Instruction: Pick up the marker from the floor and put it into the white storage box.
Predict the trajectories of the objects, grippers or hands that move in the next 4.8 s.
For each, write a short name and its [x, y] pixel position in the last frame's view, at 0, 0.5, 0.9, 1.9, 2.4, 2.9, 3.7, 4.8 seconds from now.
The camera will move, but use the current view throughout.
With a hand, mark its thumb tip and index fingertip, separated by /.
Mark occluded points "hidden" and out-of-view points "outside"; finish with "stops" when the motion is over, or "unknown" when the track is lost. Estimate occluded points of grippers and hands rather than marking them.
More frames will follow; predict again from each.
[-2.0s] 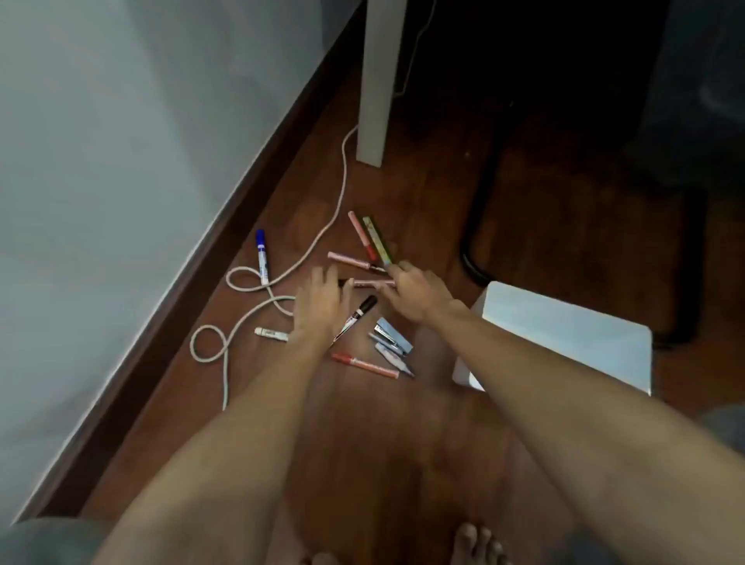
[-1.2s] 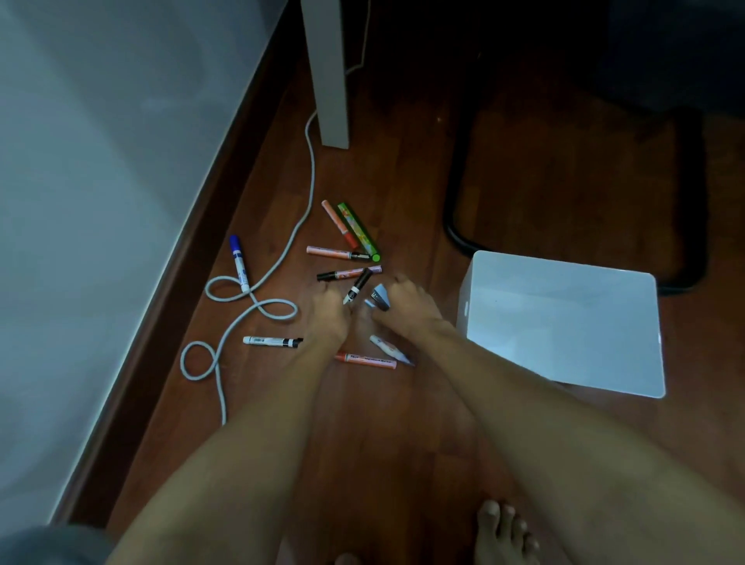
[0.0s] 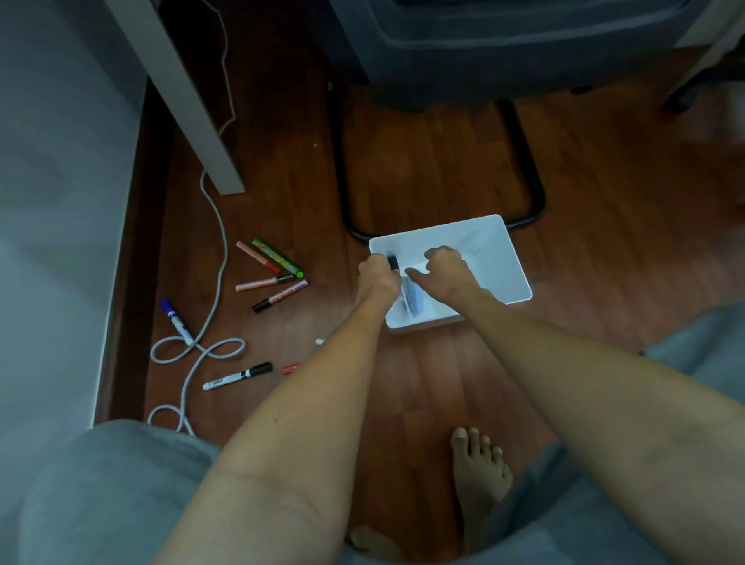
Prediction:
white marker with black cap: [396, 270] hidden hidden [395, 307] stops
pink marker with red cap: [292, 368] [292, 368] [307, 365] [342, 251] [400, 307] stops
small white and blue pen: [320, 341] [320, 341] [319, 344] [362, 252] [418, 314] stops
white marker with black cap: [237, 376] [237, 376] [237, 376] [237, 376] [237, 376] [237, 376] [244, 382] [414, 278]
pink marker with black cap: [281, 296] [281, 296] [281, 296] [281, 296] [281, 296] [281, 296] [283, 309] [424, 254]
left hand: [393, 270]/[388, 271] [285, 290]/[288, 293] [295, 372]/[297, 367] [349, 270]/[342, 278] [396, 276]/[390, 291] [278, 275]/[278, 287] [251, 377]/[250, 377] [391, 275]/[401, 277]
right hand: [407, 268]/[426, 260] [318, 276]/[327, 270] [325, 345]/[329, 336] [370, 258]/[378, 253] [413, 275]/[423, 271] [327, 265]/[332, 262] [310, 304]/[307, 301] [429, 279]/[439, 276]

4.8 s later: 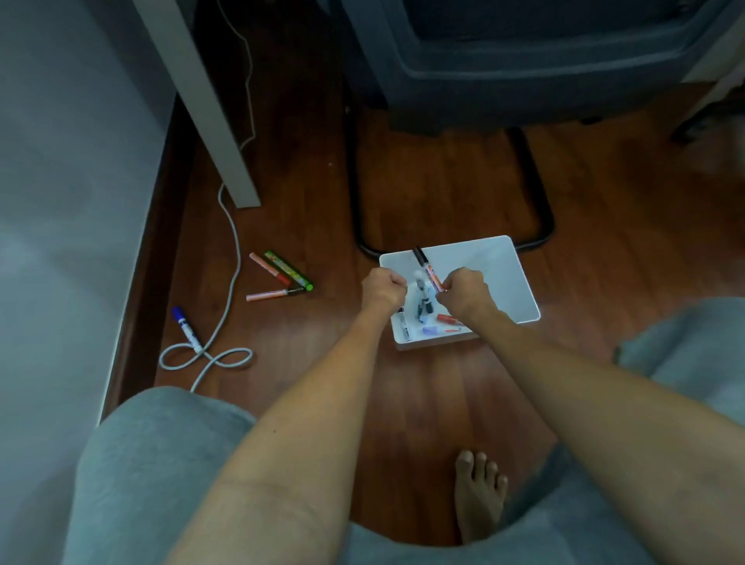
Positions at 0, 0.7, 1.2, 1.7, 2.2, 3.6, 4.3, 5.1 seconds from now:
white marker with black cap: [419, 294] hidden hidden hidden hidden hidden hidden [445, 301]
pink marker with black cap: [430, 270] hidden hidden [451, 290] stops
white marker with blue cap: [186, 330] [186, 330] [180, 327] [200, 301] [287, 258] hidden hidden [426, 317]
pink marker with black cap: [275, 294] [275, 294] [268, 295] [272, 282] [337, 238] [459, 289] stops
pink marker with red cap: [270, 269] [270, 269] [270, 269] [270, 269] [270, 269] [270, 269] [268, 265] [277, 301]
left hand: [396, 290]/[406, 293] [259, 297]/[266, 299] [196, 332]/[187, 342] [210, 312]/[209, 320] [296, 281]/[291, 284] [266, 291]/[269, 301] [274, 268]/[261, 273] [293, 299]/[279, 309]
right hand: [434, 295]/[444, 293] [336, 259]/[341, 254] [283, 295]/[285, 286] [286, 291]/[290, 285] [346, 261]/[350, 259] [319, 261]/[326, 260] [291, 283]/[306, 276] [306, 288]/[310, 293]

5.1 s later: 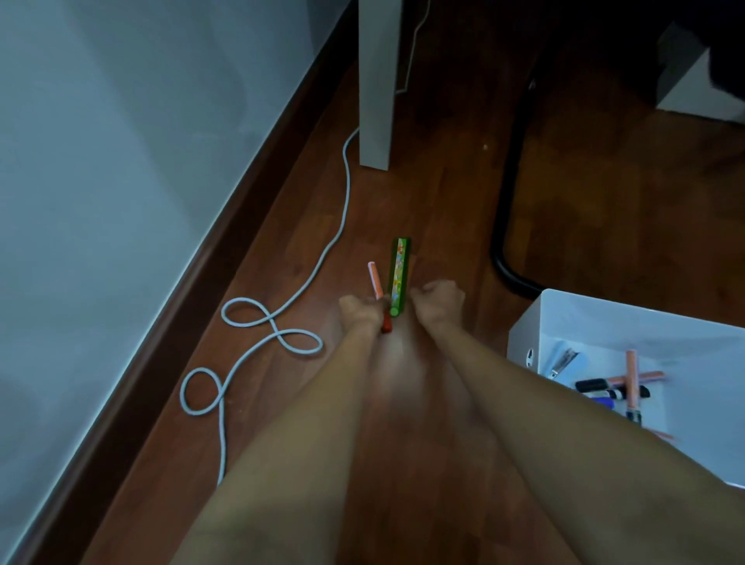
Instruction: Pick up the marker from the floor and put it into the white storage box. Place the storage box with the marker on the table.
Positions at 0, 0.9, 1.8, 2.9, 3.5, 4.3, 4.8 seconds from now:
pink marker with red cap: [378, 294] [383, 293] [601, 260] outside stops
long green patterned box: [399, 276] [399, 292] [553, 250] outside stops
white storage box: [634, 379] [634, 379] [634, 379] [631, 387] outside hidden hidden
left hand: [394, 297]/[376, 304] [390, 301]/[384, 302] [569, 265]/[542, 269] [550, 335]/[544, 303] [668, 182]/[632, 253] unknown
right hand: [417, 290]/[416, 298] [397, 311]/[412, 303] [593, 270]/[621, 269] outside outside unknown

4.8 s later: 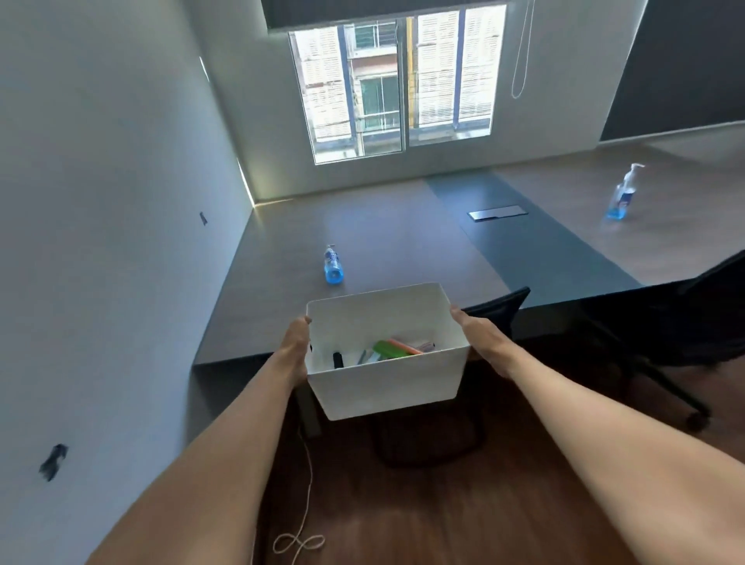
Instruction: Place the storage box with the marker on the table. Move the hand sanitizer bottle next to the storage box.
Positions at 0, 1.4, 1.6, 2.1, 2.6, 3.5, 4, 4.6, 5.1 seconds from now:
white storage box: [387, 350] [411, 272] [406, 269] [400, 249] [397, 239] stops
blue hand sanitizer pump bottle: [333, 267] [333, 267] [333, 267] [333, 267] [333, 267] [333, 267] [334, 267] [334, 238] [338, 250]
left hand: [316, 324]/[329, 330] [371, 254]/[377, 259] [367, 256]/[373, 261] [362, 235]/[363, 244] [361, 227]/[360, 234] [310, 235]/[308, 240] [327, 258]/[328, 263] [329, 235]/[324, 236] [338, 254]/[331, 247]
right hand: [450, 305]/[441, 324] [449, 256]/[444, 267] [444, 250]/[440, 261] [432, 231]/[430, 241] [428, 223]/[425, 230] [339, 219]/[339, 226] [332, 255]/[336, 260] [333, 238]/[338, 232] [336, 253]/[344, 243]

